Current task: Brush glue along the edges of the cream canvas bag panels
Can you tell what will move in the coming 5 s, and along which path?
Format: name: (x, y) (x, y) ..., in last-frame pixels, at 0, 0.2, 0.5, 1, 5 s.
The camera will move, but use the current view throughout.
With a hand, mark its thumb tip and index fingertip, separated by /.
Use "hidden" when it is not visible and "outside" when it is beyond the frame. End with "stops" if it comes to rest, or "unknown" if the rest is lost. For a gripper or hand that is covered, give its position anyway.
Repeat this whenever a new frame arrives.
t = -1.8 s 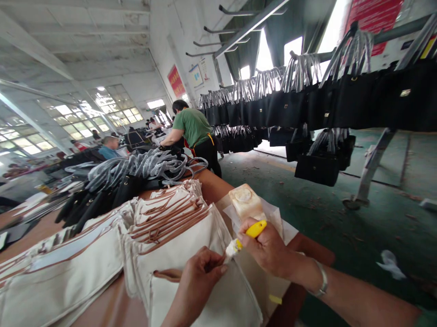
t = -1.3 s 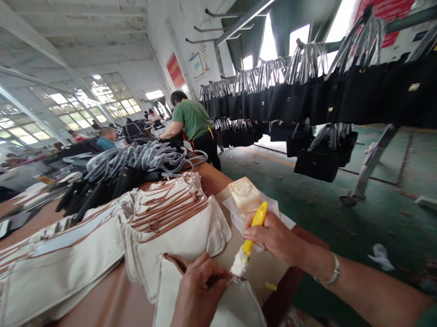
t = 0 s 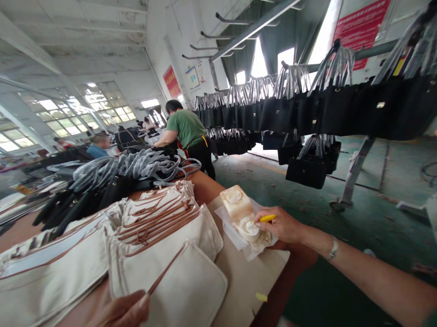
yellow-handled glue brush: (263, 221) (269, 239) (279, 232) (234, 239) (236, 239)
cream canvas bag panel: (187, 297) (186, 294) (189, 308) (195, 320) (41, 299)
right hand: (260, 227)/(257, 229) (267, 243)/(263, 247) (272, 231)/(269, 233) (232, 231)/(235, 236) (237, 223)/(238, 233)

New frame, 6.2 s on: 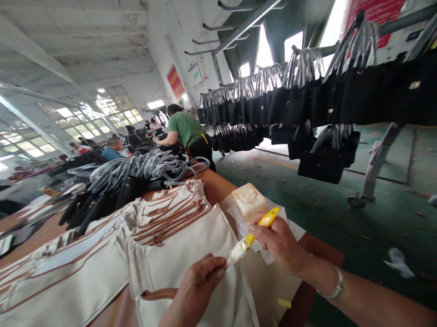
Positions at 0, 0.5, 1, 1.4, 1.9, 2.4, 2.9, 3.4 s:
yellow-handled glue brush: (252, 236) (263, 232) (272, 264) (272, 268) (327, 205) (284, 239) (249, 239) (244, 244)
cream canvas bag panel: (195, 307) (204, 312) outside outside outside (225, 322) (236, 314) (247, 320)
left hand: (225, 267)/(229, 276) (233, 283)/(235, 289) (247, 315)/(240, 317) (246, 315)/(238, 319) (92, 306)/outside (199, 289)/(195, 314) (215, 293)/(216, 289) (226, 312)/(229, 310)
right hand: (252, 225)/(255, 232) (259, 225)/(262, 235) (267, 252)/(272, 259) (264, 254)/(268, 259) (326, 193)/(327, 198) (284, 223)/(287, 231) (248, 228)/(251, 232) (236, 232)/(240, 241)

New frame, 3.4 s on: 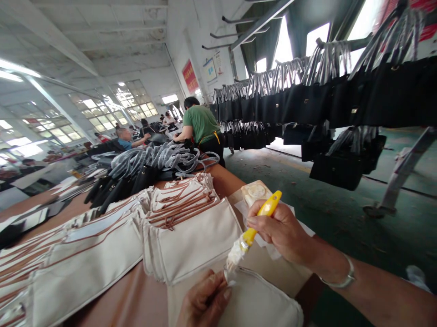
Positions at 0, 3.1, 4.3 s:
yellow-handled glue brush: (253, 232) hidden (266, 247)
cream canvas bag panel: (249, 304) (96, 275) (96, 275)
cream canvas bag panel: (198, 240) (212, 246) (227, 295)
left hand: (231, 292)/(234, 291) (217, 220)/(213, 220) (232, 288)/(242, 286)

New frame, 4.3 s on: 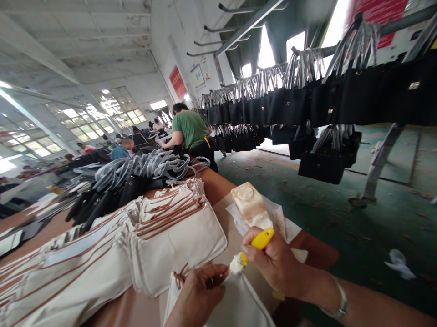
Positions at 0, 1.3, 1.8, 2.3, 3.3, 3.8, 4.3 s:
yellow-handled glue brush: (251, 251) (269, 246) (271, 214) (282, 242) hidden hidden (292, 223)
cream canvas bag panel: (218, 304) (207, 325) (188, 287) (197, 296) (201, 310) (203, 303) (208, 301)
left hand: (223, 296)/(233, 293) (226, 297)/(223, 297) unknown
right hand: (248, 242)/(251, 254) (262, 236)/(266, 244) (268, 218)/(269, 223) (282, 245)/(278, 248) unknown

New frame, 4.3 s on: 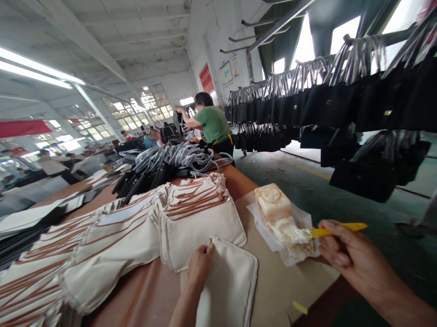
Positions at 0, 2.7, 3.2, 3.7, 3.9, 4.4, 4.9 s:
yellow-handled glue brush: (328, 232) hidden hidden hidden (311, 256) (326, 249) (296, 221)
cream canvas bag panel: (227, 286) (68, 317) (116, 244) stops
cream canvas bag panel: (203, 231) (203, 231) (203, 231) (210, 230) (211, 236) (212, 238) (242, 266)
left hand: (213, 243)/(213, 255) (59, 261)/(65, 276) (206, 211)/(205, 208) (212, 227)/(209, 229) (212, 230)/(207, 234) (228, 213)/(226, 209) (243, 242)/(242, 247)

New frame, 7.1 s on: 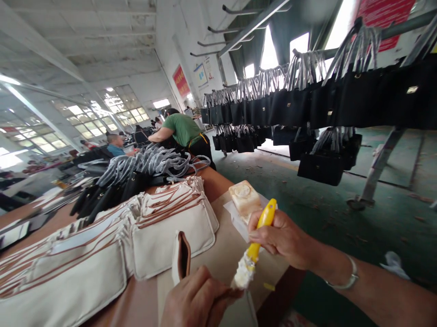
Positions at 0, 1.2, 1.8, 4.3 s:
yellow-handled glue brush: (255, 245) (256, 236) (231, 240) hidden
cream canvas bag panel: hidden hidden (201, 320) (76, 264)
right hand: (253, 230)/(257, 237) (258, 224)/(261, 230) (230, 233)/(233, 239) unknown

